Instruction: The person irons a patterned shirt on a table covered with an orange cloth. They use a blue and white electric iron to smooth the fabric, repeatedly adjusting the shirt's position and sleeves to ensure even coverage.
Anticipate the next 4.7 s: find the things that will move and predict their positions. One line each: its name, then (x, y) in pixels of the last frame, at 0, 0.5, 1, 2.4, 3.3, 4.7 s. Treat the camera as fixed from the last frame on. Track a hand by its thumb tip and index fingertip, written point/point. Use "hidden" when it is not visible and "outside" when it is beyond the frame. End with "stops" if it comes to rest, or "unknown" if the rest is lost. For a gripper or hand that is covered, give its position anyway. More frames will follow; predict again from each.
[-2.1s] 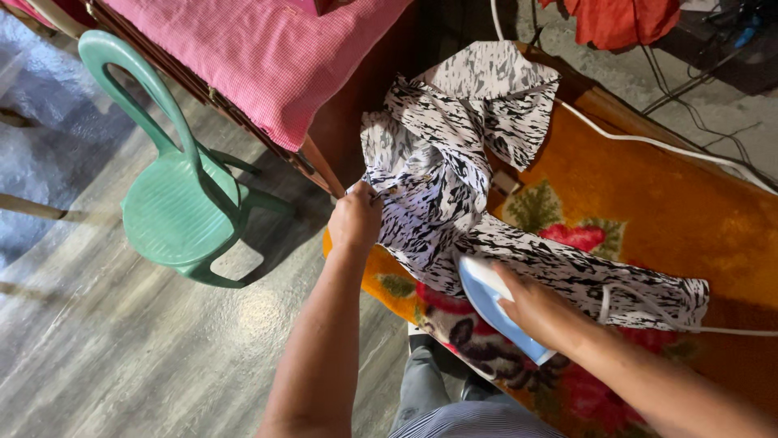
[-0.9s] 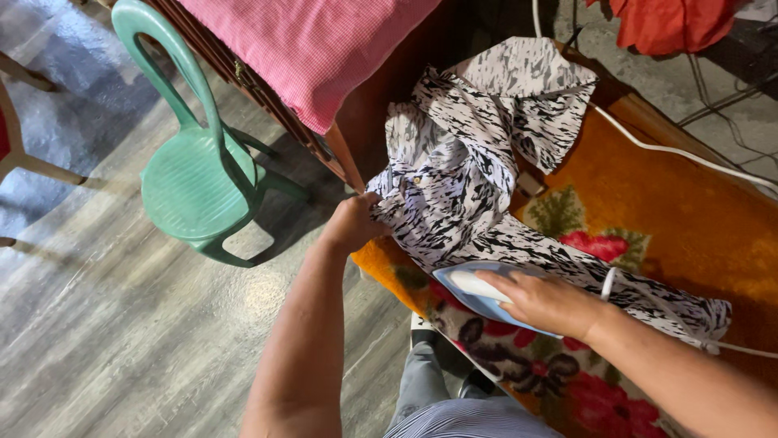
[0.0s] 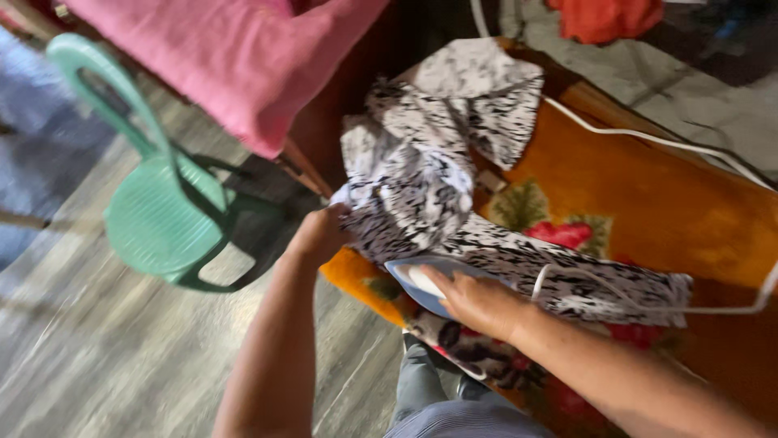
black and white patterned shirt: (432, 201) (417, 204) (411, 201) (411, 201) (411, 201) (423, 201)
blue and white electric iron: (440, 287) (530, 309) (565, 309) (709, 364) (713, 330) (743, 358)
left hand: (354, 237)/(350, 212) (462, 275)/(481, 252) (499, 293)/(499, 254) (595, 329)/(594, 282) (612, 326)/(602, 283) (481, 299)/(488, 264)
right hand: (450, 304)/(429, 272) (529, 313)/(542, 277) (561, 306)/(580, 274) (694, 359)/(727, 332) (700, 312)/(722, 290) (643, 289)/(634, 277)

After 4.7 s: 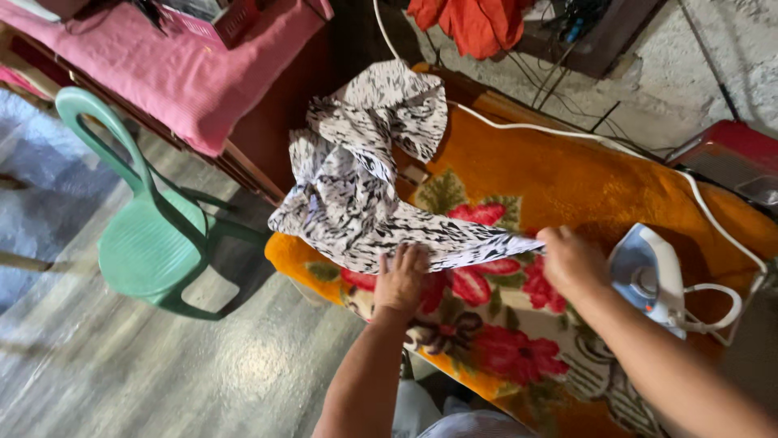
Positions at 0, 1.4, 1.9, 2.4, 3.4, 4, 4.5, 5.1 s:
black and white patterned shirt: (367, 201) (363, 204) (396, 239) (373, 231) (385, 235) (385, 235) (385, 235) (366, 221)
blue and white electric iron: (648, 277) (648, 277) (648, 277) (648, 277) (619, 230) (593, 216) (599, 211) (570, 212)
left hand: (419, 277)/(422, 245) (298, 129)/(297, 122) (355, 166)/(354, 170) (431, 205)/(428, 183) (505, 260)/(516, 223) (499, 261)/(508, 224) (501, 257)/(509, 223) (426, 203)/(435, 179)
right hand: (551, 248)/(544, 239) (604, 216)/(600, 219) (618, 237)/(625, 234) (655, 198)/(658, 186) (622, 227)/(643, 211) (604, 212)/(629, 194) (608, 209)/(634, 188) (574, 207)/(596, 185)

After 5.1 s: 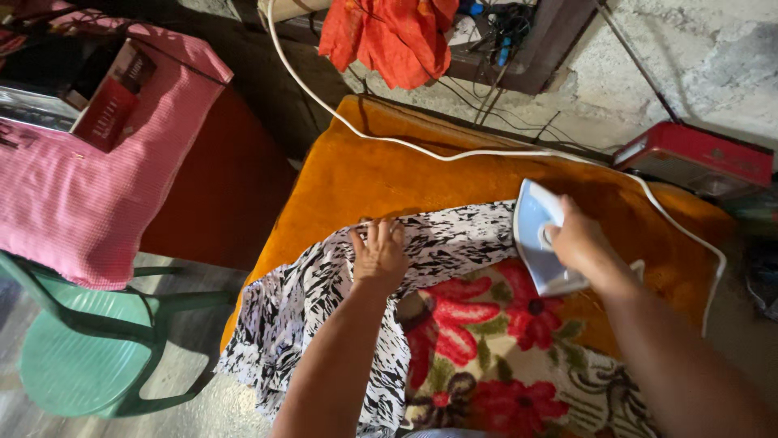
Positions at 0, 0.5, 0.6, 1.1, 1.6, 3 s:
blue and white electric iron: (547, 240) (518, 253) (511, 266) (467, 288) (490, 267) (477, 282)
left hand: (397, 253)/(400, 223) (407, 300)/(438, 257) (407, 304)/(431, 258) (414, 260)/(415, 233) (414, 266)/(413, 228) (436, 211)/(436, 212)
right hand: (548, 229)/(563, 200) (520, 243)/(534, 211) (515, 258)/(529, 224) (465, 280)/(477, 242) (495, 258)/(506, 224) (482, 272)/(490, 240)

